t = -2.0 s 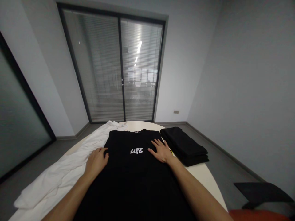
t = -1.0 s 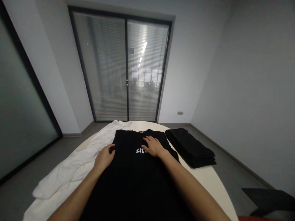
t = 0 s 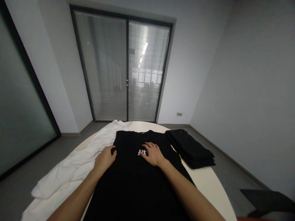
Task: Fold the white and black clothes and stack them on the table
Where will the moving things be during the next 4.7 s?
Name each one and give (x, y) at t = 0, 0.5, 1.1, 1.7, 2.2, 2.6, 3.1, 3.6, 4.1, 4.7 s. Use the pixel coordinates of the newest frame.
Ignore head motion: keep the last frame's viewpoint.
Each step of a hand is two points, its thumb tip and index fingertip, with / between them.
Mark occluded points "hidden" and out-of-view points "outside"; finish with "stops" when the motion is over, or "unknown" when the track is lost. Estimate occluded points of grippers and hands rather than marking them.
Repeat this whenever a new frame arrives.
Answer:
black T-shirt with white LIFE print: (140, 176) (140, 176) (140, 176) (140, 176) (142, 175) (143, 175) (143, 176) (144, 175) (143, 168) (144, 166)
left hand: (115, 151)/(114, 147) (114, 150)/(114, 147) (114, 150)/(113, 145) (117, 149)/(113, 142) (129, 160)/(128, 154) (128, 163)/(129, 161) (130, 169)/(133, 164) (136, 170)/(135, 160) (133, 166)/(132, 155) (129, 169)/(131, 161)
right hand: (140, 152)/(142, 145) (135, 139)/(135, 136) (130, 137)/(130, 134) (121, 142)/(119, 141) (125, 143)/(128, 137) (129, 142)/(130, 137) (133, 142)/(135, 135) (131, 143)/(135, 137) (132, 137)/(136, 133) (143, 136)/(144, 135)

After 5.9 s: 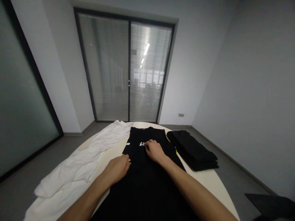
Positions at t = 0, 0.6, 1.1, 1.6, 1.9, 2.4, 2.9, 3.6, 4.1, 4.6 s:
left hand: (129, 162)/(128, 165) (129, 172)/(132, 169) (127, 167)/(129, 170) (131, 164)/(131, 167) (136, 164)/(137, 167) (140, 168)/(142, 168) (140, 172)/(140, 158) (142, 171)/(139, 156) (144, 179)/(144, 161) (146, 184)/(146, 164)
right hand: (147, 147)/(145, 146) (141, 179)/(138, 173) (122, 205)/(115, 193) outside/(113, 210) outside outside (142, 192)/(144, 193) (137, 142)/(139, 146) (140, 145)/(138, 144) (145, 144)/(143, 142)

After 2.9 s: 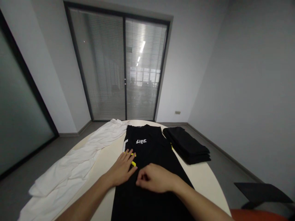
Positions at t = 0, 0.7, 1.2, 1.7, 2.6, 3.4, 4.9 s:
black T-shirt with white LIFE print: (144, 162) (142, 163) (144, 163) (145, 165) (145, 165) (143, 165) (148, 167)
left hand: (137, 167)/(136, 154) (138, 167)/(135, 152) (140, 173)/(140, 157) (142, 178)/(142, 160) (137, 169)/(142, 158) (137, 170)/(142, 160) (133, 159)/(136, 152)
right hand: (138, 185)/(139, 186) (133, 140)/(136, 143) (136, 142)/(134, 141) (141, 141)/(139, 139) (134, 133)/(137, 136) (128, 132)/(131, 131) (161, 138)/(162, 135)

